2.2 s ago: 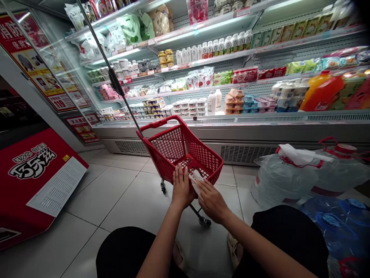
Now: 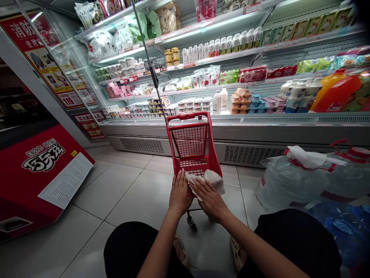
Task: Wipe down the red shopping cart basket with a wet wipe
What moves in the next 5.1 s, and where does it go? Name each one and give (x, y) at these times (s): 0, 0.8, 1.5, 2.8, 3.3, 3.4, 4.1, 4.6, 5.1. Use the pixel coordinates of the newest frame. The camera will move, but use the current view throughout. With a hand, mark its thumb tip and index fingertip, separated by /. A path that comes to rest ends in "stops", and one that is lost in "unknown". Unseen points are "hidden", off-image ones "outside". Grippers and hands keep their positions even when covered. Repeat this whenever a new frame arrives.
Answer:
white wet wipe: (209, 179) (213, 178) (211, 180) (207, 168) (202, 179) (203, 177) (205, 174) (210, 163) (205, 162)
left hand: (190, 191)/(188, 172) (195, 194)/(194, 173) (201, 194)/(198, 172) (192, 194)/(190, 174) (190, 195)/(188, 174) (190, 195)/(189, 174) (191, 191)/(189, 171) (195, 188)/(190, 170) (188, 182)/(182, 167)
right hand: (201, 197)/(191, 183) (217, 195)/(205, 182) (214, 193)/(204, 180) (212, 177)/(203, 166) (205, 204)/(190, 193) (207, 198)/(194, 187) (208, 191)/(196, 180) (210, 179)/(201, 169) (209, 176)/(197, 168)

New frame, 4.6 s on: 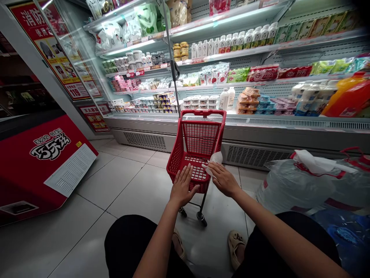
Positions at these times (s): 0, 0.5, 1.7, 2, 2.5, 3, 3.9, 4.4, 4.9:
small red shopping cart: (198, 151) (199, 151) (199, 155) (199, 154) (198, 155) (199, 156) (198, 161) stops
white wet wipe: (213, 162) (209, 161) (203, 165) (207, 162) (200, 167) (210, 160) (234, 153) (236, 149) (227, 153)
left hand: (197, 186)/(193, 168) (190, 179)/(185, 164) (183, 183)/(178, 168) (186, 188)/(187, 171) (187, 193)/(187, 172) (186, 187)/(182, 168) (201, 182)/(202, 163) (199, 181)/(200, 163) (204, 186)/(205, 164)
right hand: (213, 178)/(204, 168) (211, 175)/(200, 166) (200, 185)/(190, 171) (209, 175)/(198, 163) (201, 183)/(190, 171) (202, 176)/(196, 163) (229, 168)/(219, 154) (232, 163)/(222, 150) (222, 166)/(215, 155)

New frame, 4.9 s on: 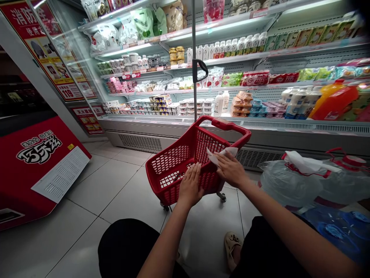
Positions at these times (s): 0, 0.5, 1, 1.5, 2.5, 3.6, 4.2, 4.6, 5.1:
small red shopping cart: (193, 161) (195, 160) (195, 158) (196, 158) (199, 157) (200, 156) (200, 154) stops
white wet wipe: (222, 154) (219, 156) (212, 160) (222, 154) (212, 161) (204, 166) (215, 156) (211, 171) (214, 174)
left hand: (200, 187)/(201, 165) (202, 185)/(204, 163) (190, 192)/(194, 171) (193, 192)/(193, 170) (194, 195)/(193, 172) (188, 193)/(190, 176) (196, 188)/(198, 174) (193, 188)/(193, 171) (193, 183)/(195, 170)
right hand: (217, 167)/(210, 156) (214, 169)/(206, 157) (206, 175)/(202, 162) (215, 166)/(212, 154) (211, 175)/(202, 163) (206, 179)/(196, 168) (212, 168)/(208, 156) (217, 186)/(206, 172) (217, 194)/(208, 178)

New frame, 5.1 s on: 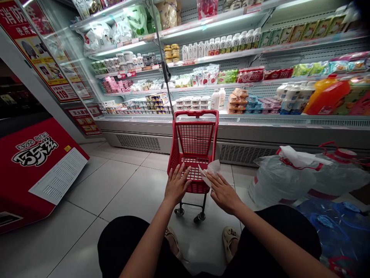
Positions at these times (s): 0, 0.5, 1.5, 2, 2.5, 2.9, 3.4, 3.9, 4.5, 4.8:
white wet wipe: (209, 171) (215, 162) (215, 173) (217, 173) (216, 175) (218, 174) (213, 178) (223, 170) (227, 166) (227, 169)
left hand: (190, 180)/(191, 167) (194, 181)/(194, 167) (197, 183)/(197, 169) (200, 186)/(200, 170) (201, 187)/(200, 170) (200, 188)/(202, 171) (203, 188)/(203, 170) (207, 190)/(206, 171) (196, 181)/(198, 166) (203, 183)/(201, 167)
right hand: (213, 190)/(203, 175) (215, 175)/(209, 161) (210, 191)/(206, 174) (219, 188)/(212, 172) (215, 192)/(209, 175) (223, 185)/(214, 170) (209, 193)/(202, 177) (224, 186)/(220, 170) (229, 180)/(224, 166) (217, 183)/(214, 169)

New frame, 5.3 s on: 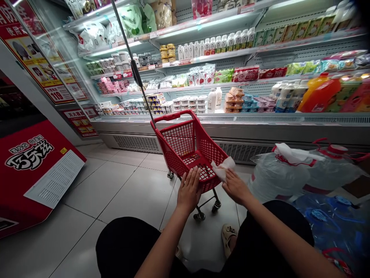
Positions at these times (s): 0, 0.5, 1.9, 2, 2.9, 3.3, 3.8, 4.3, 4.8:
white wet wipe: (223, 168) (215, 175) (223, 172) (225, 169) (228, 169) (225, 167) (227, 167) (215, 163) (224, 168)
left hand: (199, 187)/(200, 171) (204, 187)/(205, 171) (201, 181)/(203, 163) (202, 181)/(203, 164) (197, 179)/(205, 164) (203, 175)/(209, 163) (216, 171)/(224, 165) (195, 166)/(196, 154) (192, 171)/(192, 155)
right hand: (223, 181)/(217, 167) (212, 192)/(207, 175) (222, 193)/(216, 176) (224, 191)/(219, 174) (230, 188)/(228, 173) (224, 184)/(221, 169) (224, 184)/(219, 168) (207, 176)/(204, 161) (224, 187)/(219, 171)

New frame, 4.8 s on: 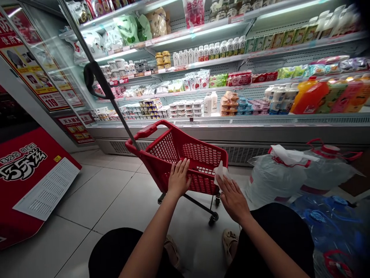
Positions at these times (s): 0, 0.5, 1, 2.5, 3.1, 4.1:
small red shopping cart: (180, 159) (178, 162) (175, 164) (179, 166) stops
white wet wipe: (221, 173) (212, 169) (221, 163) (222, 165) (226, 163) (194, 168)
left hand: (190, 177)/(189, 160) (197, 181)/(195, 161) (184, 181)/(186, 166) (192, 182)/(192, 165) (176, 181)/(180, 164) (170, 181)/(171, 162)
right hand: (222, 192)/(216, 176) (205, 178)/(199, 164) (217, 177)/(215, 165) (216, 177)/(214, 161) (224, 172)/(219, 159) (186, 179)/(182, 165)

